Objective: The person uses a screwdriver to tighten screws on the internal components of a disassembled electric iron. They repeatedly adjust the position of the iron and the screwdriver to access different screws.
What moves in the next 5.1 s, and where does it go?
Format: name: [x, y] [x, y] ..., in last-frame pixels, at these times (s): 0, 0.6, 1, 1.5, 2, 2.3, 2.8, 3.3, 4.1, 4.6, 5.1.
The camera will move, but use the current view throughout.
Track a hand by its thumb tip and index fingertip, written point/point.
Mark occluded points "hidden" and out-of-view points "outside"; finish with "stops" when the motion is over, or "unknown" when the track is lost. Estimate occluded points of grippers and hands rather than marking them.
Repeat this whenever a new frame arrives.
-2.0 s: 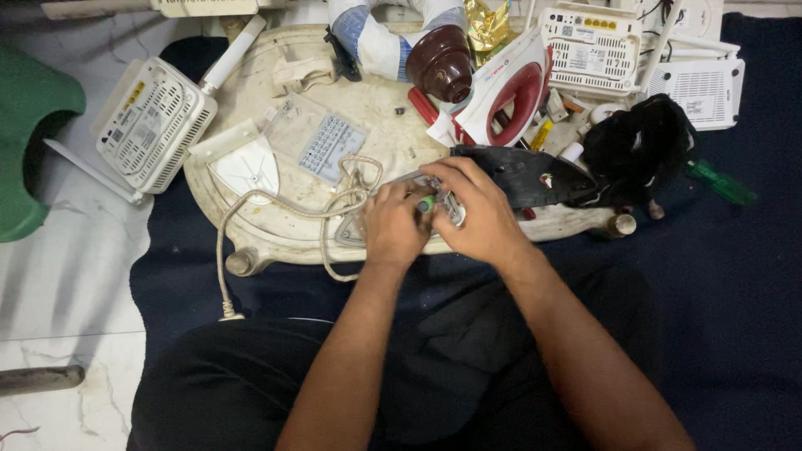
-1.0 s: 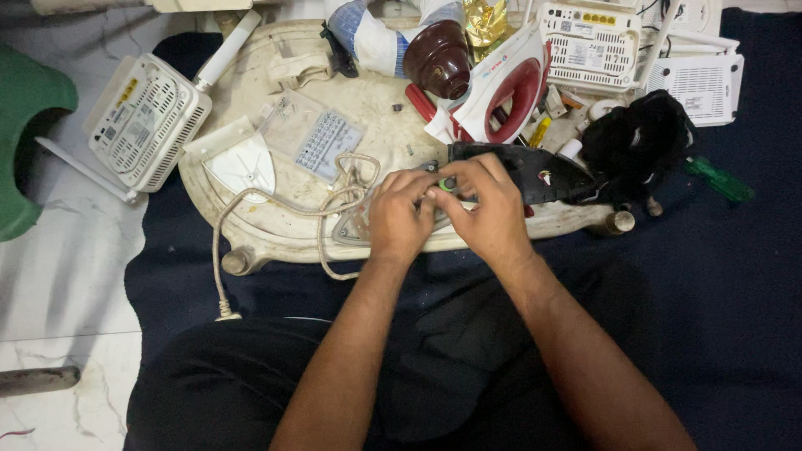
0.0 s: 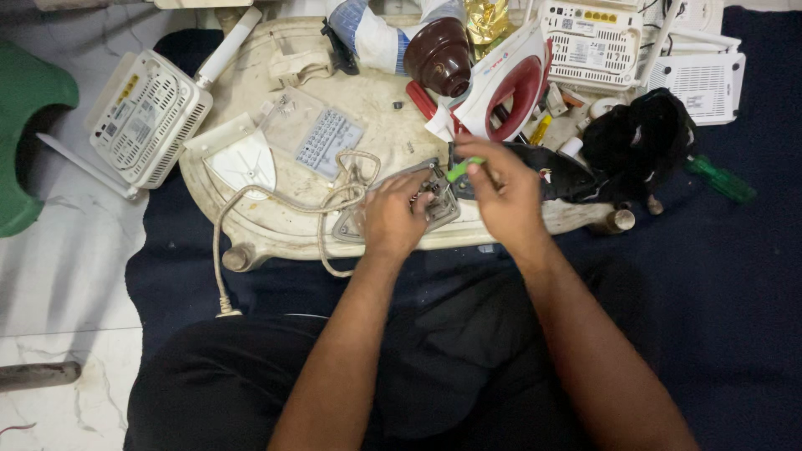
light green handled screwdriver: [459, 170] [470, 163] [468, 169] [447, 199] [445, 199] [459, 192] [474, 171] [469, 170] [463, 173] [461, 174] [449, 174]
left hand: [429, 198]/[429, 173] [434, 191]/[432, 181] [420, 193]/[423, 182] [405, 198]/[421, 186] [425, 198]/[429, 191] [415, 189]/[419, 180] [424, 210]/[416, 184] stops
right hand: [468, 166]/[460, 145] [496, 149]/[490, 128] [479, 155]/[475, 146] [432, 203]/[434, 190] [435, 205]/[436, 190] [442, 199]/[445, 182] [473, 167]/[480, 145] [463, 169]/[471, 146] [459, 170]/[466, 146] [455, 172]/[463, 147] [442, 170]/[453, 143]

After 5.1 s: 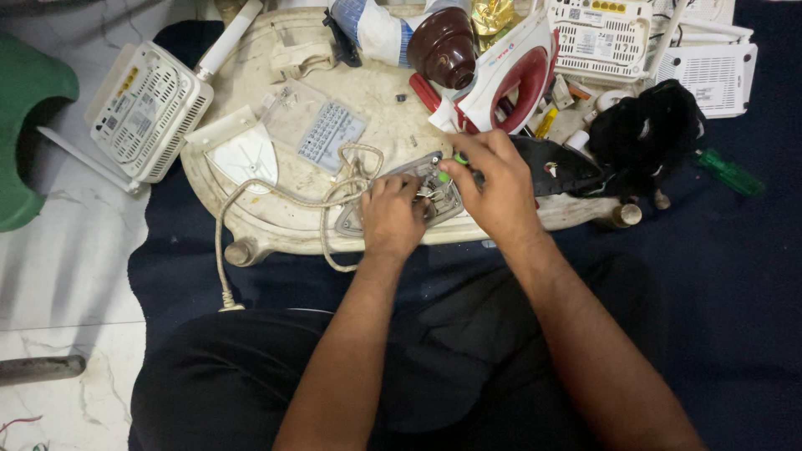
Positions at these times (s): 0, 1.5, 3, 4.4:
light green handled screwdriver: [450, 169] [441, 176] [467, 158] [468, 155]
left hand: [425, 204]/[419, 180] [433, 182]/[431, 164] [420, 207]/[422, 184] [421, 207]/[422, 182]
right hand: [443, 165]/[453, 137] [428, 178]/[428, 154] [471, 156]/[472, 130] [471, 150]/[480, 123]

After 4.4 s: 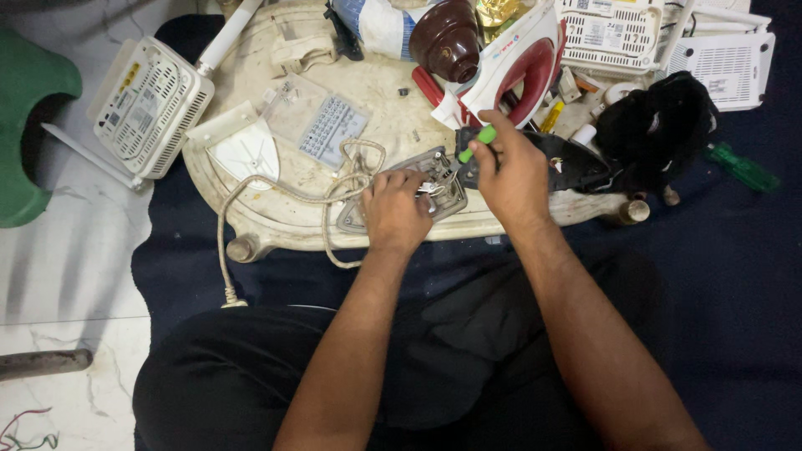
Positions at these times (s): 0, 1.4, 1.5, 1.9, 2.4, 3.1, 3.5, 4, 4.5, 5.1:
light green handled screwdriver: [471, 149] [467, 160] [469, 164] [455, 172] [477, 153] [465, 157] [463, 157] [460, 153] [445, 163] [440, 164]
left hand: [424, 202]/[426, 176] [428, 203]/[426, 176] [426, 203]/[425, 177] [429, 203]/[424, 174] [431, 201]/[424, 175] [431, 203]/[413, 171] [430, 203]/[413, 170] [431, 203]/[416, 171] [435, 194]/[431, 159] [433, 179]/[431, 161]
right hand: [474, 143]/[484, 116] [467, 139]/[478, 131] [477, 141]/[488, 143] [463, 176]/[460, 157] [487, 151]/[488, 130] [467, 160]/[468, 139] [465, 159]/[463, 135] [464, 149]/[473, 112] [454, 165]/[437, 139] [441, 169]/[435, 150]

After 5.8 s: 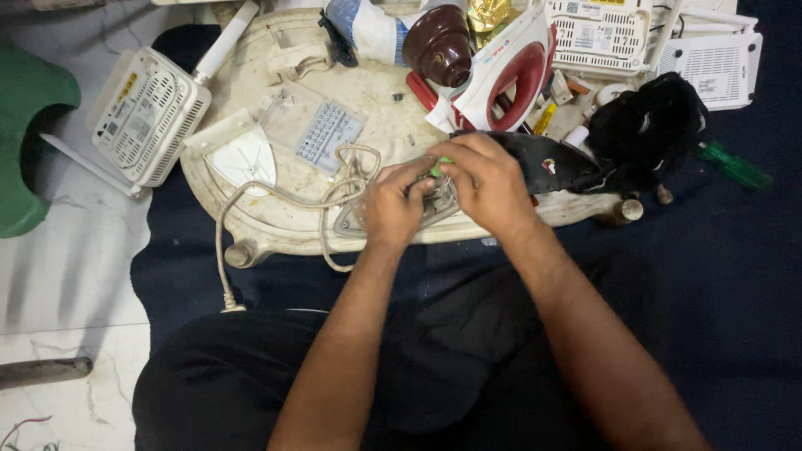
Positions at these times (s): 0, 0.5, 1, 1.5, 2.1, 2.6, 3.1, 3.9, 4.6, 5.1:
light green handled screwdriver: [439, 168] [448, 176] [442, 170] [437, 164] [449, 168] [441, 163] [440, 165] [454, 154] stops
left hand: [430, 181]/[431, 160] [430, 216]/[406, 168] [432, 218]/[409, 176] stops
right hand: [446, 163]/[435, 148] [446, 181]/[474, 182] [451, 185]/[456, 184] [433, 169]/[453, 164] [450, 131]/[462, 133] [443, 152]/[453, 131] [452, 157]/[436, 141] [466, 137]/[463, 124] [468, 138]/[466, 126] [456, 142]/[458, 124]

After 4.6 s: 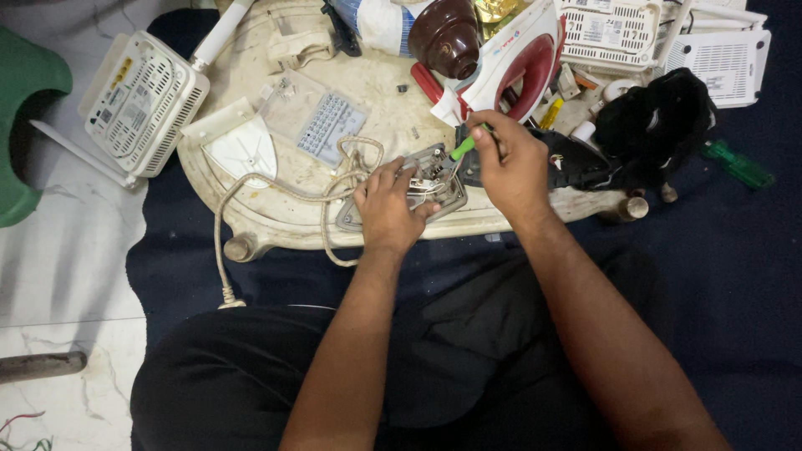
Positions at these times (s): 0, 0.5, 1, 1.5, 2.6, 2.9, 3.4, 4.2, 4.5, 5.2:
light green handled screwdriver: [462, 148] [459, 148] [457, 148] [456, 148] [469, 134] [461, 138] [453, 146] [462, 143] [458, 139] [473, 127]
left hand: [438, 210]/[415, 167] [438, 210]/[415, 167] [439, 210]/[416, 167] [439, 211]/[415, 167] [439, 209]/[417, 167] [434, 202]/[424, 171] [436, 202]/[423, 172] [435, 202]/[421, 172] [434, 202]/[421, 173] [425, 179]/[422, 173]
right hand: [477, 131]/[475, 119] [466, 134]/[469, 116] [465, 134]/[466, 116] [464, 133]/[465, 117] [458, 148]/[479, 94] [447, 156]/[461, 107] [444, 157]/[449, 125] [461, 141]/[471, 113] [442, 153]/[453, 138] [459, 141]/[470, 121]

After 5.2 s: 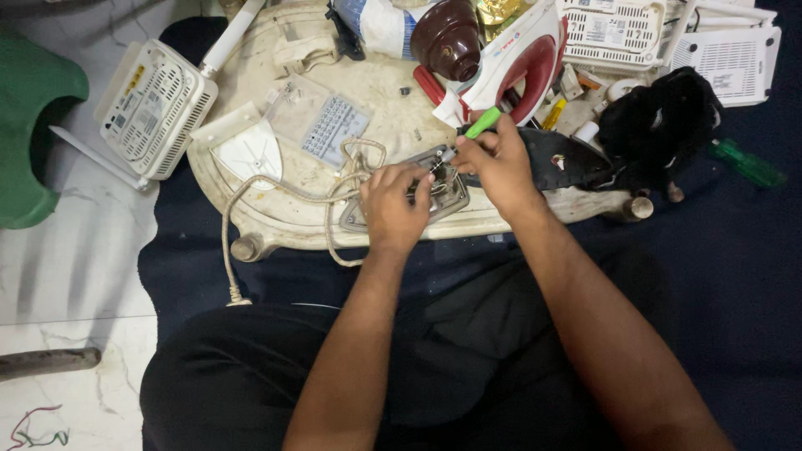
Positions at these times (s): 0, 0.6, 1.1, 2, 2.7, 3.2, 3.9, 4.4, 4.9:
light green handled screwdriver: [476, 128] [488, 123] [484, 126] [478, 141] [436, 177] stops
left hand: [428, 179]/[425, 174] [423, 179]/[420, 172] [429, 177]/[425, 173] [413, 177]/[416, 171] [399, 165]/[397, 152] [400, 164]/[400, 153] [395, 164]/[398, 159] [400, 170]/[405, 164] [401, 165]/[406, 157]
right hand: [462, 141]/[473, 121] [477, 129]/[486, 113] [471, 134]/[477, 118] [453, 148]/[459, 146] [421, 182]/[421, 163] [423, 177]/[425, 164] [423, 182]/[427, 164] [424, 181]/[429, 166] [420, 182]/[421, 162]

